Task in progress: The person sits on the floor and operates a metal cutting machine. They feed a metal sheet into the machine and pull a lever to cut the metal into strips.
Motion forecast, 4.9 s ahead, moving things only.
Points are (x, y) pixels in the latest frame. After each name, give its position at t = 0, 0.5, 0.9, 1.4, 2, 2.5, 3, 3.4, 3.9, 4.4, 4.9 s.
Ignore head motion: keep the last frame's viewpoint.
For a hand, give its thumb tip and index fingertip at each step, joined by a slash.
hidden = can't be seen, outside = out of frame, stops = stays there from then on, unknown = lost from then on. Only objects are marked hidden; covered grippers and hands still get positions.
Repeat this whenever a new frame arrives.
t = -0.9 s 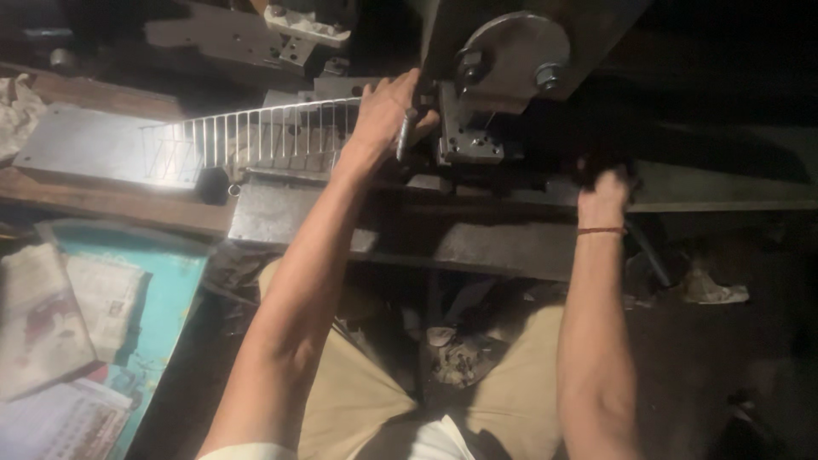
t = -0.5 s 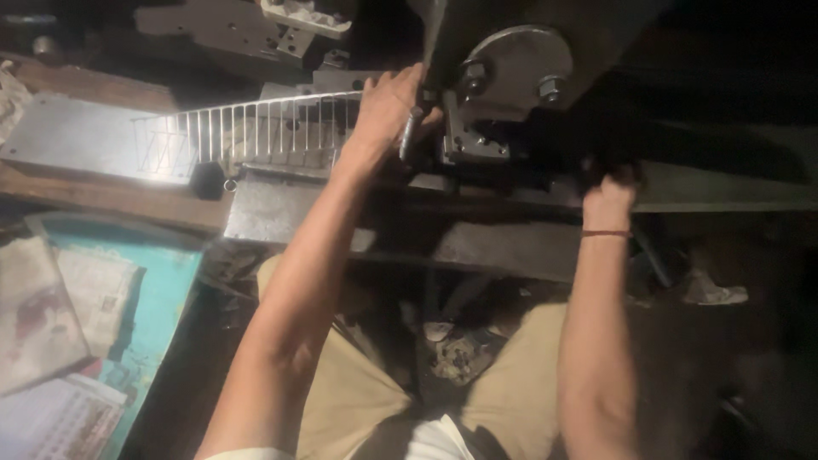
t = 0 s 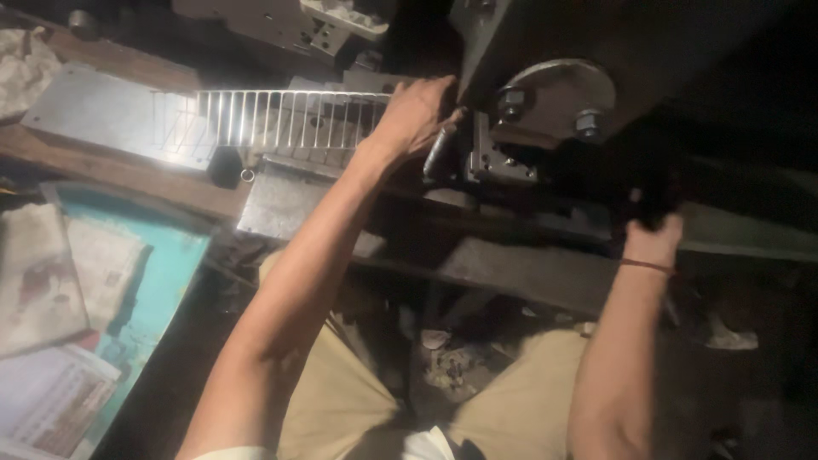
metal wire grid rack: (284, 120) (278, 122) (280, 124) (275, 129) (271, 120) (278, 121) (271, 126) (270, 134) (271, 129) (268, 131) (262, 128)
left hand: (459, 112)/(448, 74) (447, 109)/(438, 76) (459, 121)/(442, 77) (448, 101)/(438, 77) (433, 107)/(438, 78) (457, 124)/(442, 78) (457, 119)/(446, 78) (430, 107)/(441, 82) (464, 127)/(446, 81) stops
right hand: (678, 190)/(668, 169) (679, 187)/(663, 165) (669, 184)/(658, 163) (666, 187)/(663, 168) (658, 184)/(661, 168) (668, 187)/(659, 164) (671, 189)/(659, 160) (660, 184)/(649, 159) (674, 189)/(658, 160) (664, 182)/(653, 157) (668, 185)/(657, 158)

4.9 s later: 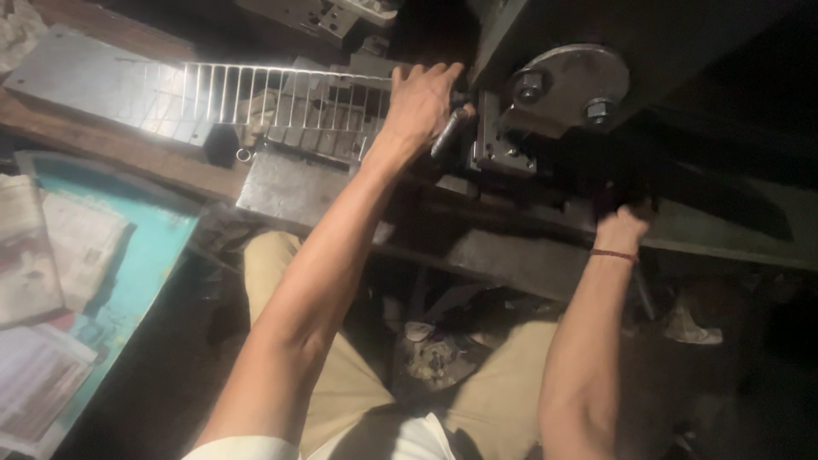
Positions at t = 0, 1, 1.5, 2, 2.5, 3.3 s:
metal wire grid rack: (266, 97) (283, 96) (275, 104) (271, 104) (264, 102) (261, 100)
left hand: (474, 111)/(456, 63) (466, 106)/(461, 63) (473, 112)/(459, 64) (471, 112)/(457, 62) (468, 108)/(453, 64) (451, 113)/(452, 70)
right hand: (654, 184)/(645, 157) (671, 186)/(657, 164) (647, 171)/(643, 155) (645, 180)/(638, 160) (637, 174)/(631, 157) (662, 185)/(653, 167)

